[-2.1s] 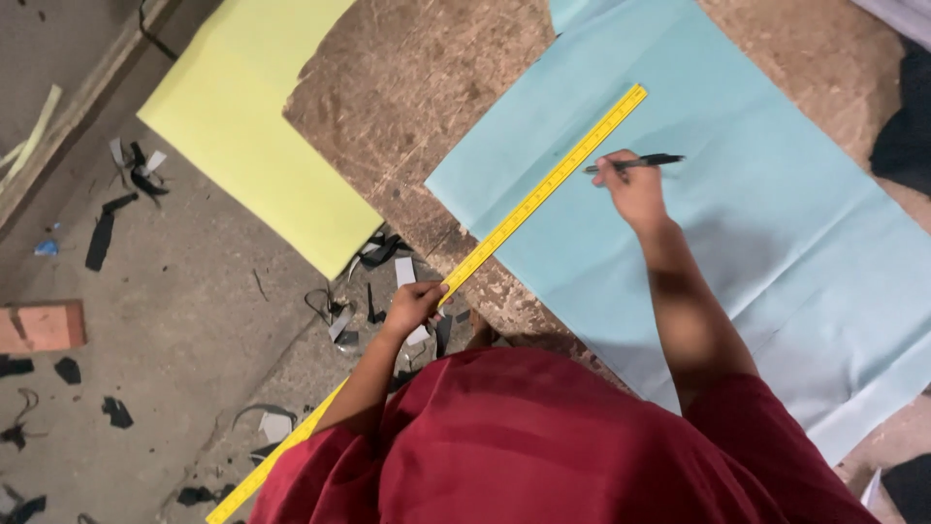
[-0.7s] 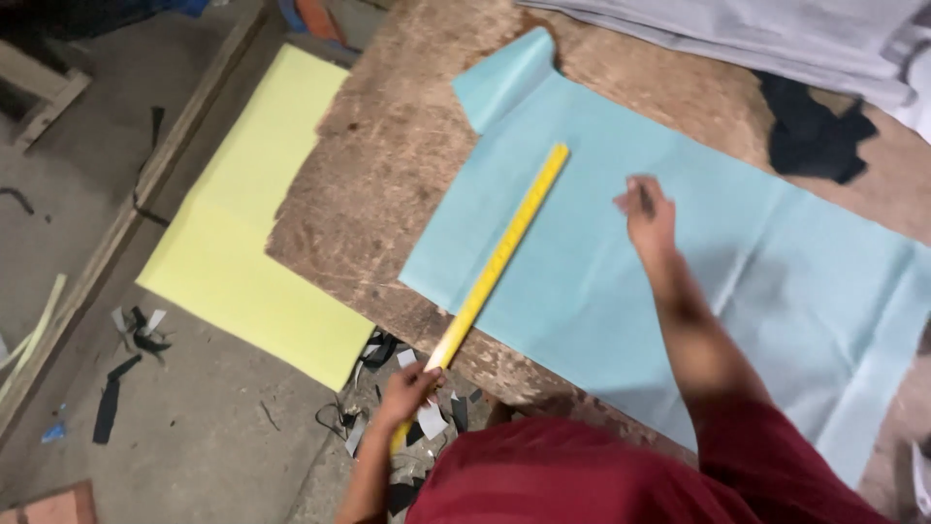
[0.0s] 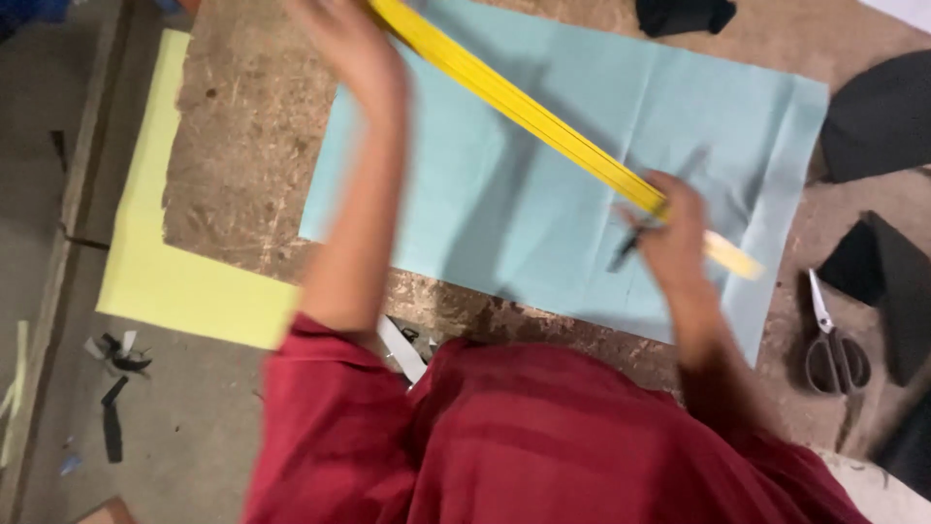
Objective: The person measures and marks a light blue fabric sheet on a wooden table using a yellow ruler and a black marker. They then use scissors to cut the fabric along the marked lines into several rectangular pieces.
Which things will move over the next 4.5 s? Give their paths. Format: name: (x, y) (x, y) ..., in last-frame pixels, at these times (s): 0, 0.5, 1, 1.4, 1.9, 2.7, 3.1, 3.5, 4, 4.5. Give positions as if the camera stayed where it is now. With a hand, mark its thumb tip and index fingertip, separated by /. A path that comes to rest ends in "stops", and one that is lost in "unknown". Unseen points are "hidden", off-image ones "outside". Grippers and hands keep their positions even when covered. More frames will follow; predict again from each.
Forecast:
long yellow ruler: (509, 99) (550, 233) (533, 219) (522, 212) (533, 209) (555, 221) (656, 184) (650, 150) (649, 137) (618, 124)
black marker pen: (647, 221) (695, 276) (699, 236) (672, 198) (389, 134) (679, 198) (835, 138) (827, 80) (808, 27) (506, 24)
left hand: (404, 49)/(391, 48) (426, 191)/(378, 172) (430, 186)/(386, 169) (429, 187)/(387, 168) (428, 190)/(384, 172) (437, 189)/(396, 171) (489, 138)/(445, 110) (487, 100)/(439, 80) (489, 91)/(442, 77) (495, 95)/(444, 79)
right hand: (612, 218)/(645, 181) (675, 290)/(680, 272) (689, 271)/(697, 257) (683, 260)/(693, 243) (376, 145)/(370, 142) (669, 266)/(674, 251) (781, 234)/(786, 238) (759, 189)/(756, 181) (746, 167)/(747, 159) (486, 44)/(479, 37)

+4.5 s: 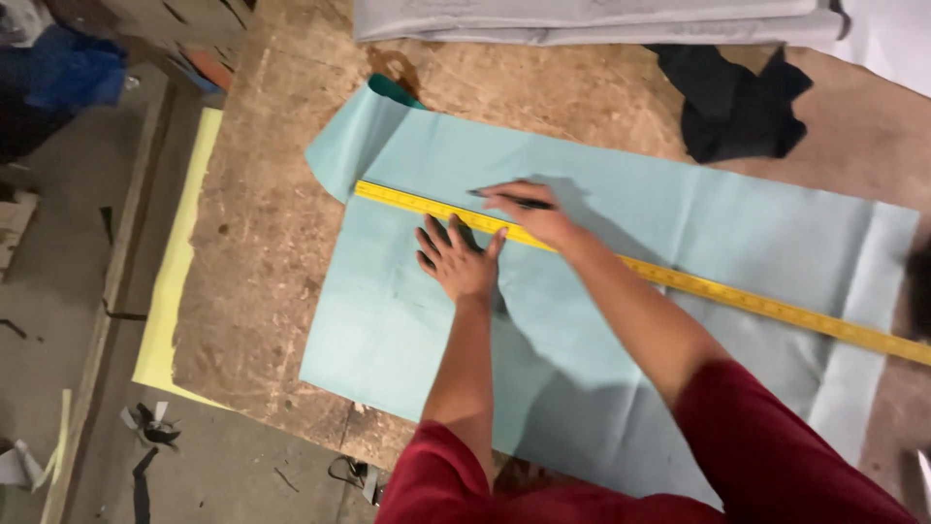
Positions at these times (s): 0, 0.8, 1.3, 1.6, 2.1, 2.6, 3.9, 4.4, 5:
long yellow ruler: (647, 272) (695, 279) outside hidden outside stops
black marker pen: (512, 199) (733, 299) (830, 418) outside (855, 431) stops
dark-handled scissors: (924, 473) (924, 473) (924, 473) (924, 473) (924, 473) (919, 507) outside outside outside
left hand: (507, 233)/(452, 216) (511, 227)/(456, 212) (539, 372)/(513, 334) (569, 425)/(555, 382) (580, 417)/(555, 360) (547, 387)/(525, 332) (595, 488)/(600, 452) (598, 495)/(606, 456) (604, 485)/(606, 479)
right hand: (494, 198)/(486, 191) (714, 293)/(706, 279) (803, 397)/(825, 380) outside (924, 506)/outside outside outside outside outside

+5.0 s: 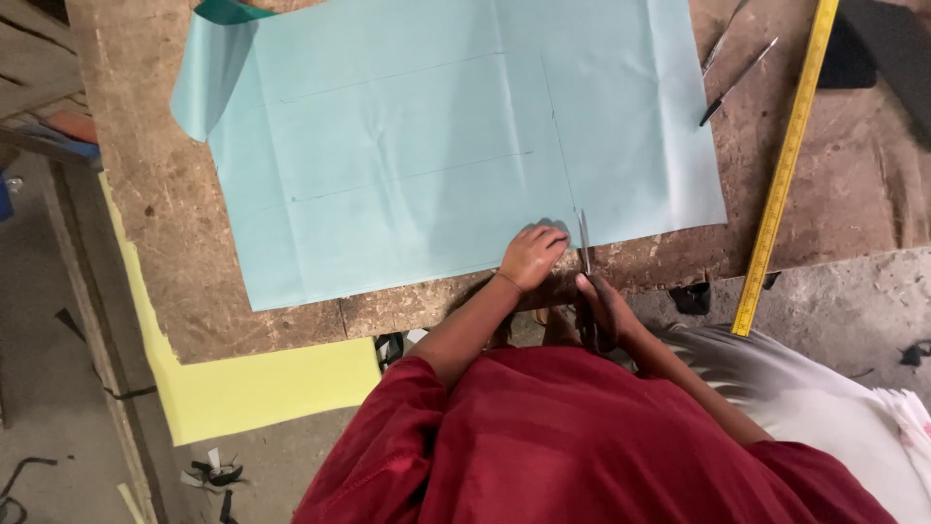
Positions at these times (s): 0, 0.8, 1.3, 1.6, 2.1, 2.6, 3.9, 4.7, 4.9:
dark-handled scissors: (588, 277) (580, 254) (570, 206) (568, 187) (560, 151) (554, 118) (568, 275) (591, 294) (573, 301)
light blue fabric sheet: (465, 131) (465, 131) (465, 131) (465, 131) (465, 131) (465, 131) (475, 141) (473, 149) (470, 154)
left hand: (569, 246)/(569, 243) (563, 249)/(563, 247) (564, 250)/(557, 254) (564, 250)/(559, 254) (563, 250)/(560, 253) (559, 253)/(557, 254) (542, 262)/(549, 266) (542, 276)/(546, 277) (549, 279)/(552, 280)
right hand: (569, 272)/(571, 286) (566, 240)/(564, 258) (545, 211)/(557, 219) (548, 177)/(559, 194) (542, 140)/(556, 162) (539, 106)/(548, 126) (591, 261)/(602, 257) (590, 286)/(605, 277) (568, 292)/(576, 279)

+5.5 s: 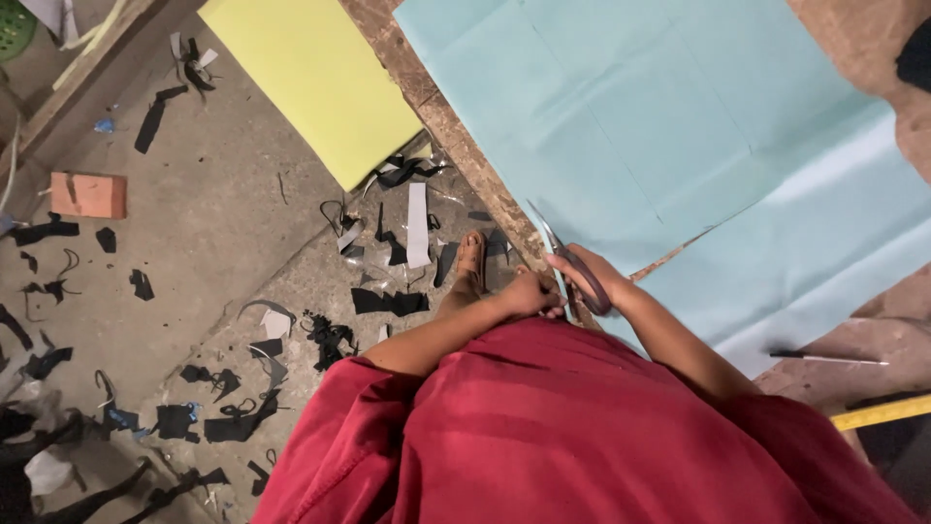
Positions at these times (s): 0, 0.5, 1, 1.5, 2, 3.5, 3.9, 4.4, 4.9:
dark-handled scissors: (567, 259) (540, 228) (514, 195) (486, 160) (460, 132) (750, 234) (786, 245) (773, 258) (756, 268)
light blue fabric sheet: (655, 153) (643, 144) (635, 140) (625, 140) (611, 140) (607, 129) (620, 125) (627, 129) (605, 140)
left hand: (557, 294)/(559, 295) (555, 305)/(557, 302) (552, 310)/(555, 312) (553, 309)/(550, 320) (570, 321)/(560, 322) (659, 269)/(668, 247) (705, 232)/(718, 202) (707, 231)/(704, 231) (705, 250)/(700, 250)
right hand: (546, 255)/(560, 271) (517, 223)/(533, 240) (487, 188)/(504, 205) (460, 156)/(481, 173) (431, 129)/(454, 145) (734, 226)/(734, 251) (780, 230)/(771, 273) (751, 257)/(755, 262) (735, 268)/(749, 279)

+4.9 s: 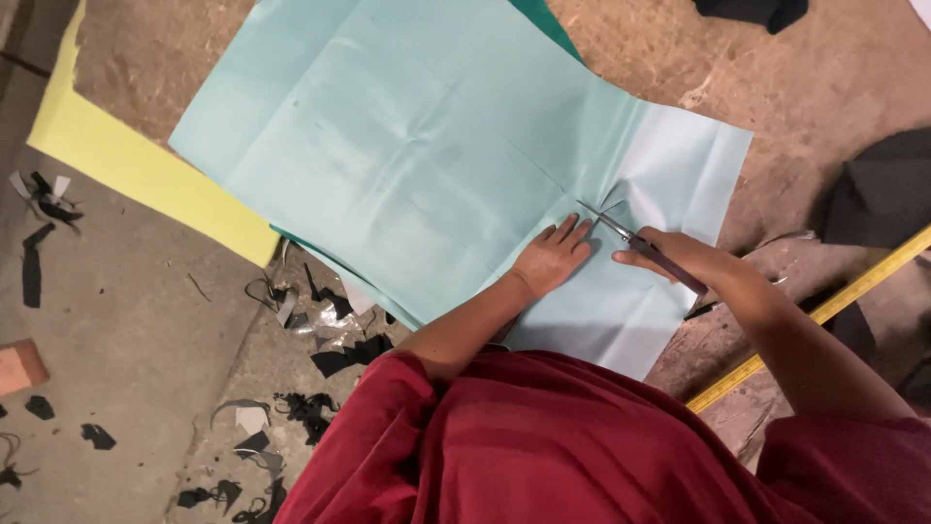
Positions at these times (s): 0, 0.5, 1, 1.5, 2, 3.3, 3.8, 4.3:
dark-handled scissors: (637, 245) (620, 250) (599, 249) (572, 238) (538, 212) (471, 139) (444, 109) (411, 77)
light blue fabric sheet: (451, 175) (450, 175) (450, 176) (448, 182) (444, 201) (415, 201) (408, 189) (406, 191)
left hand: (586, 243)/(582, 245) (581, 265)/(577, 264) (574, 277)/(571, 280) (563, 296)/(559, 299) (556, 319)/(550, 322) (534, 356)/(551, 332) (537, 338)/(559, 316) (533, 341)/(558, 317)
right hand: (617, 255)/(637, 254) (598, 258)/(615, 261) (578, 254)/(597, 267) (544, 237)/(559, 237) (512, 216)/(531, 224) (430, 137)/(464, 156) (408, 99)/(440, 129) (374, 69)/(402, 97)

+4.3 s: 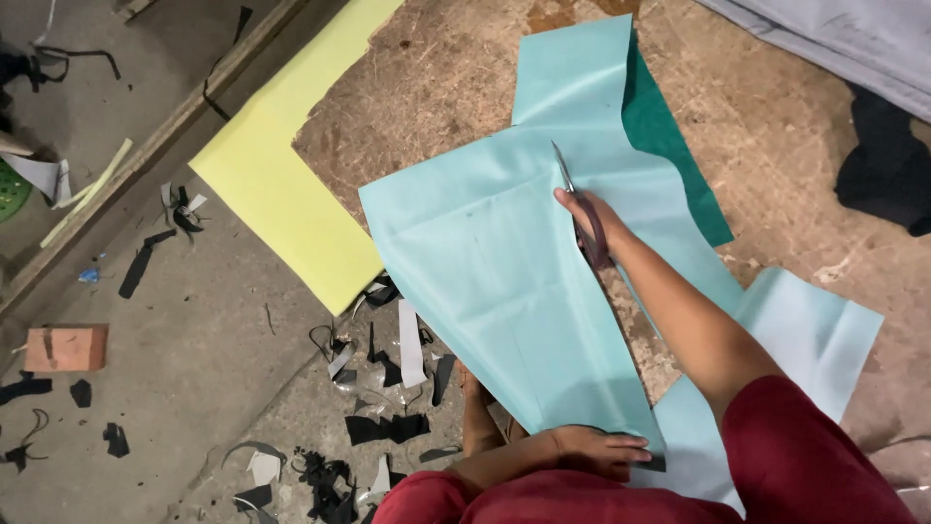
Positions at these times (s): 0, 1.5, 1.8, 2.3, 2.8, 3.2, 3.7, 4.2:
dark-handled scissors: (580, 204) (708, 290) (645, 394) (647, 384) (667, 362) (665, 324) (665, 328) (666, 319)
light blue fabric sheet: (524, 291) (494, 231) (464, 233) (486, 227) (500, 206) stops
light blue fabric offcut with green underside: hidden (755, 364) (755, 364) (722, 327) (731, 302) (733, 308) (727, 320) (725, 325)
left hand: (626, 479)/(660, 460) (403, 386)/(402, 385) (374, 266)/(373, 270) (654, 293)/(661, 267) (665, 268)/(674, 264) (670, 270)/(683, 267) (670, 273)/(679, 270) (674, 271)/(685, 262)
right hand: (554, 191)/(563, 217) (688, 269)/(683, 288) (628, 383)/(630, 398) (618, 372)/(627, 383) (642, 361)/(647, 363) (643, 332)/(643, 334) (638, 328)/(650, 324) (640, 318)/(650, 328)

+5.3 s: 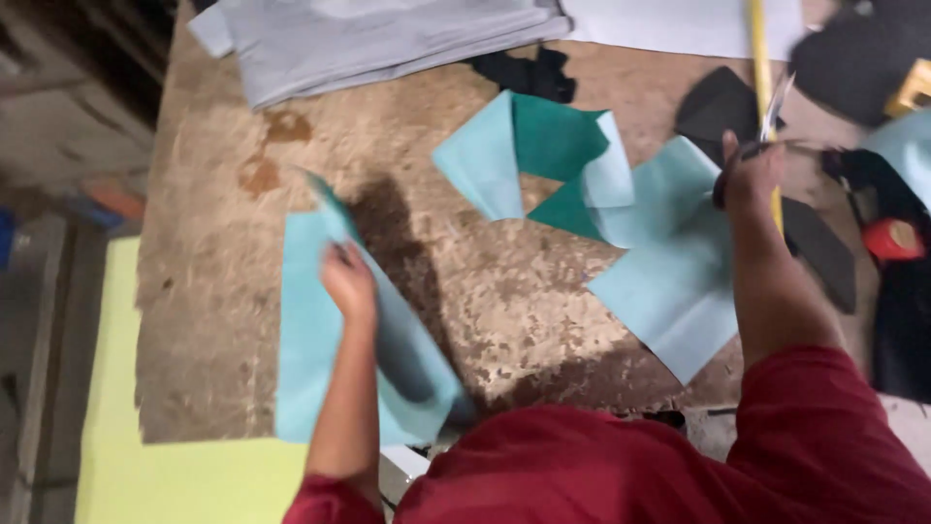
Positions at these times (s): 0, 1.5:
dark-handled scissors: (759, 143) (546, 373)
light blue fabric sheet: (356, 327) (382, 260)
left hand: (347, 244)/(349, 255) (484, 364)/(481, 347)
right hand: (724, 132)/(763, 145) (528, 381)/(539, 385)

